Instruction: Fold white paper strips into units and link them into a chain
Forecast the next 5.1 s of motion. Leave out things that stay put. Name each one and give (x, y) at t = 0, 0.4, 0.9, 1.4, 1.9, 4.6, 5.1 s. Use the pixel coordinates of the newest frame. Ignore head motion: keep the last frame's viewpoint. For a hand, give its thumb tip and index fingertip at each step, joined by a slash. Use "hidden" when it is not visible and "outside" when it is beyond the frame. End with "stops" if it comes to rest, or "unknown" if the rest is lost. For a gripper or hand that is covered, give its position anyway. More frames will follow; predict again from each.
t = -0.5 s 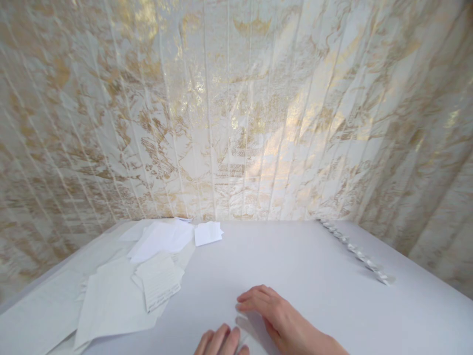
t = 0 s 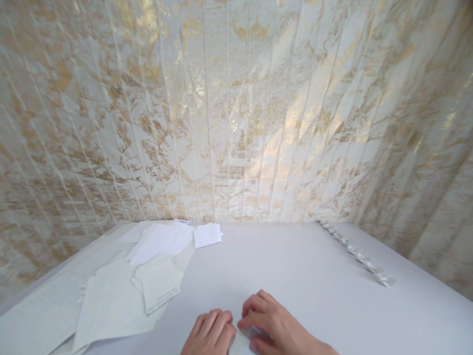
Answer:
small white folded paper piece: (241, 342) (238, 337) (234, 334) (232, 329) (233, 330) (236, 336) (237, 324)
right hand: (257, 341)/(237, 335) (249, 348)/(236, 334) (248, 339)/(236, 325) (244, 329)/(238, 324) (247, 326)/(237, 322) (251, 328)/(246, 332) (248, 320)/(249, 324)

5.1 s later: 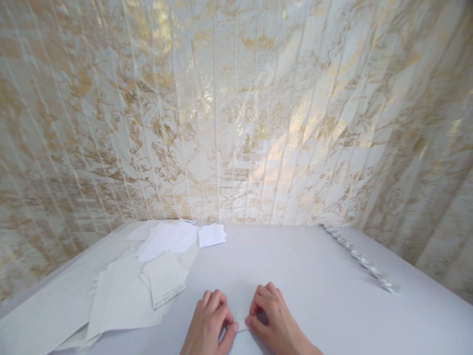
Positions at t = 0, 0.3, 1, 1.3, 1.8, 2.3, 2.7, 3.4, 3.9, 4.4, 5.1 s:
left hand: (229, 324)/(230, 331) (228, 325)/(230, 328) (227, 317)/(232, 325) (227, 317)/(232, 323) (224, 321)/(232, 326) (225, 326)/(232, 325) (235, 335)/(240, 330) (230, 321)/(235, 333) (249, 332)/(239, 315) (239, 317)/(235, 308) (228, 325)/(244, 312)
right hand: (251, 320)/(252, 324) (253, 320)/(252, 323) (251, 318)/(238, 323) (252, 321)/(237, 324) (243, 334)/(237, 336) (250, 330)/(244, 337) (268, 310)/(254, 323) (248, 328)/(243, 337) (256, 328)/(245, 330) (248, 325)/(233, 321) (239, 334)/(239, 324)

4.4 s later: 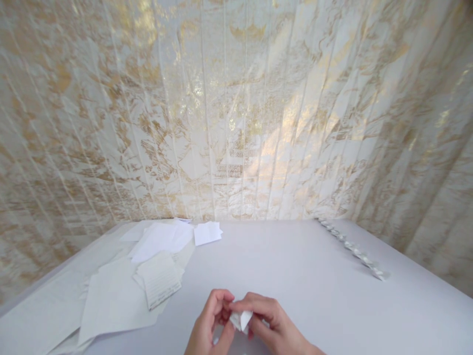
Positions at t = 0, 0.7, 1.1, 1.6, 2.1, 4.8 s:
left hand: (234, 312)/(231, 304) (224, 320)/(239, 307) (228, 315)/(235, 314) (234, 316)/(230, 330) (236, 308)/(228, 324) (241, 326)/(236, 335)
right hand: (243, 319)/(228, 316) (235, 329)/(234, 318) (242, 316)/(235, 314) (242, 311)/(238, 321) (241, 313)/(240, 310) (242, 311)/(247, 317)

